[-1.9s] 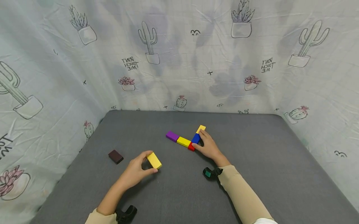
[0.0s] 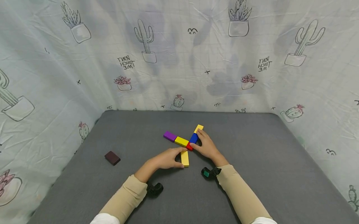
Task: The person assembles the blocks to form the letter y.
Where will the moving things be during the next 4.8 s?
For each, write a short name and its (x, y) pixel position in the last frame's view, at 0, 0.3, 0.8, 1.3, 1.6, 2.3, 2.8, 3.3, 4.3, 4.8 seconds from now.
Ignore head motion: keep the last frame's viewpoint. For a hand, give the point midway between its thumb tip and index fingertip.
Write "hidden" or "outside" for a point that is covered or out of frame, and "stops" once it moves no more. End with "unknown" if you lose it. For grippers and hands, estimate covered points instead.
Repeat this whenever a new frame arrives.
left hand: (185, 159) (183, 158) (181, 157) (182, 155) (182, 154) (181, 154) (174, 154) (162, 149) (115, 148) (108, 157)

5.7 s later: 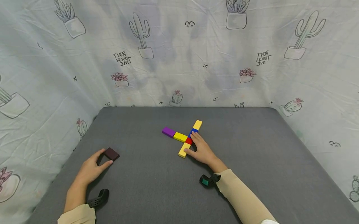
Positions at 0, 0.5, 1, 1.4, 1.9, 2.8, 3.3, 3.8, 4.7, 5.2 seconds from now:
dark brown rectangular block: (112, 154) (112, 154) (109, 153) (113, 152) (130, 153) (159, 157) (171, 160) (175, 163) (178, 163) (179, 163)
left hand: (105, 156) (106, 156) (103, 154) (107, 152) (124, 153) (156, 156) (169, 158) (173, 161) stops

